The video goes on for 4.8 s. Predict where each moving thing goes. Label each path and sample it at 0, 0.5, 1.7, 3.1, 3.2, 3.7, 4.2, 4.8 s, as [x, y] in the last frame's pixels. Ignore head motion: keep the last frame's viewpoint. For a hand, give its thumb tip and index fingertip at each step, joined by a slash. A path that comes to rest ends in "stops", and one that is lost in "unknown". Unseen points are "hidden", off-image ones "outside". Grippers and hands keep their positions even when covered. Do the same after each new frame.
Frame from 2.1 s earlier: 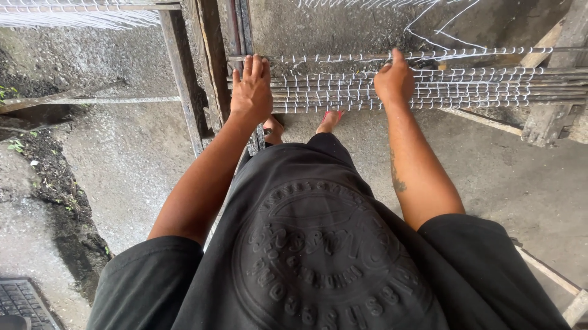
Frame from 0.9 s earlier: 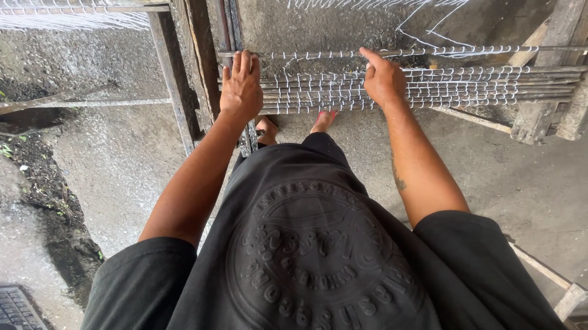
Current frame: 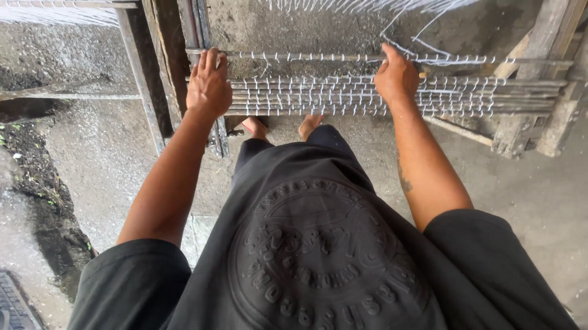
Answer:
wooden rod draped with white noodle strands: [372, 59] [376, 63] [381, 66] stops
left hand: [220, 83]/[224, 53] [223, 86]/[225, 55] [221, 92]/[227, 56] [223, 93]/[227, 58] stops
right hand: [387, 66]/[386, 44] [371, 73]/[362, 55] [401, 75]/[400, 53] [419, 75]/[417, 54] [411, 76]/[408, 56] [403, 75]/[395, 55] [428, 81]/[423, 61] [436, 77]/[435, 55]

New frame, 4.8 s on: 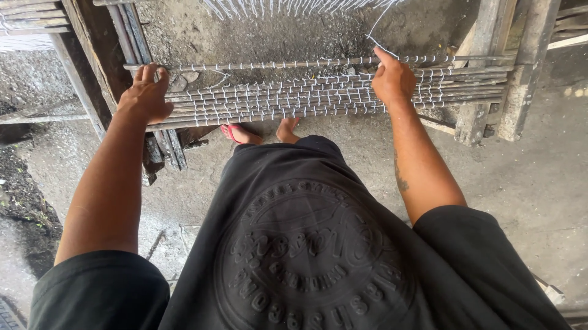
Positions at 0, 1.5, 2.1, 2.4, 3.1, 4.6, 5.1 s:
wooden rod draped with white noodle strands: [325, 63] [324, 64] [321, 64] [320, 64] [321, 64] [316, 65] [316, 77]
left hand: [168, 105]/[166, 68] [168, 107]/[167, 70] [165, 108]/[168, 71] [165, 108]/[166, 71] [167, 107]/[167, 72] [163, 104]/[164, 76] [160, 97]/[155, 71]
right hand: [383, 69]/[379, 47] [408, 75]/[403, 54] [434, 71]/[437, 50] [434, 69]/[435, 48] [438, 73]/[433, 53] [462, 77]/[456, 54] [445, 50]/[441, 36]

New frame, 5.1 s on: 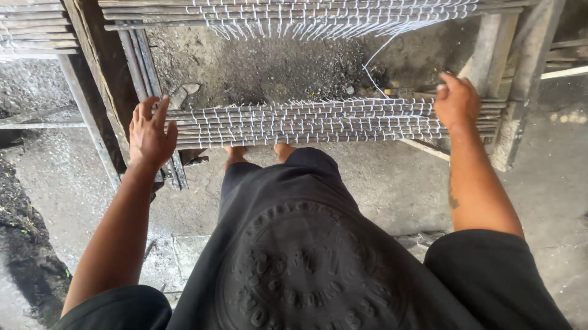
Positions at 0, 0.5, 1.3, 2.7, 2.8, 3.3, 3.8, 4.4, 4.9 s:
wooden rod draped with white noodle strands: [322, 18] [299, 24] [323, 63] [326, 71] [321, 65] [311, 50] stops
left hand: [171, 122]/[168, 97] [147, 51]/[136, 23] [159, 62]/[167, 64] [165, 73]/[171, 64] [161, 65]/[169, 57] [164, 50]/[166, 36] [160, 55]/[168, 38] stops
right hand: [445, 88]/[442, 75] [349, 76]/[355, 76] [311, 73]/[319, 53] [228, 80]/[230, 74] [232, 75]/[235, 70] [192, 49]/[182, 56] [193, 49]/[196, 67] [246, 58]/[254, 55] [218, 55]/[218, 66]

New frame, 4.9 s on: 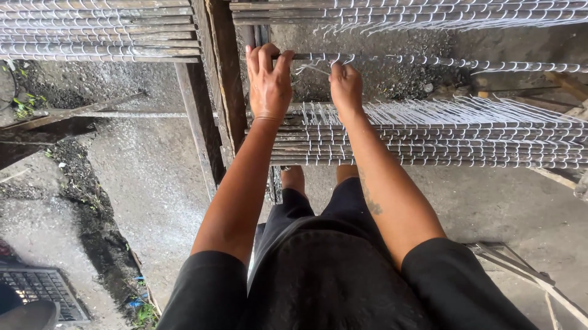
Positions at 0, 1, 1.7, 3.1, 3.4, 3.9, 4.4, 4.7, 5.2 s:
wooden rod draped with white noodle strands: [434, 60] [446, 61] [439, 62] [449, 62] [463, 61] [462, 61] [474, 71] [475, 76] [479, 81]
left hand: [278, 64]/[289, 52] [281, 61]/[289, 52] [285, 60]/[290, 55] [288, 57]/[294, 52] [288, 58]/[293, 53] [290, 57]/[295, 54] [287, 67]/[293, 66] [284, 79]/[293, 69] [290, 111]/[293, 77]
right hand: [336, 66]/[334, 80] [395, 63]/[395, 45] [368, 64]/[360, 86] [391, 55]/[381, 65] [446, 75]/[450, 65] [418, 68]/[409, 80] [462, 106]/[459, 99] [490, 116]/[490, 105] [537, 106]/[551, 71]

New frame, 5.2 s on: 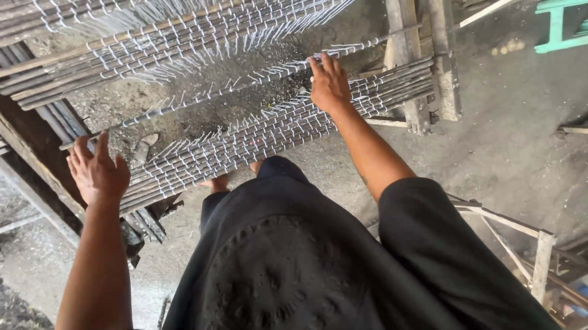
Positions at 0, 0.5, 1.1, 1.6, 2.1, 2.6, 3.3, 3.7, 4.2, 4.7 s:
wooden rod draped with white noodle strands: [259, 81] [263, 92] stops
left hand: [117, 159]/[105, 131] [129, 169]/[118, 141] [111, 182]/[120, 139] stops
right hand: [318, 82]/[312, 55] [273, 98]/[273, 82] [270, 103]/[257, 87] [267, 102]/[253, 88] [280, 101]/[268, 84] [287, 92]/[280, 75] [299, 92]/[291, 75] [308, 88]/[301, 71] [308, 86]/[300, 72] [305, 91]/[295, 75]

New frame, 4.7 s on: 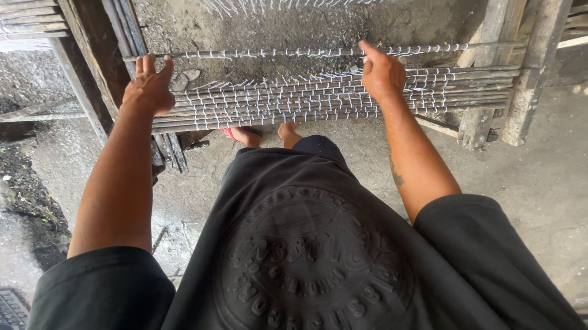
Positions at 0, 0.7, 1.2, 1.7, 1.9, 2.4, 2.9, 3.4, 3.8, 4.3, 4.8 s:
right hand: [367, 62]/[363, 41] [393, 61]/[393, 40] [384, 64]/[376, 47] [403, 64]/[403, 44] [416, 63]/[417, 46] [398, 66]/[396, 47] [425, 62]/[431, 45] [425, 65]/[424, 46] [443, 67]/[454, 46] [447, 67]/[452, 44] [474, 66]/[481, 40]

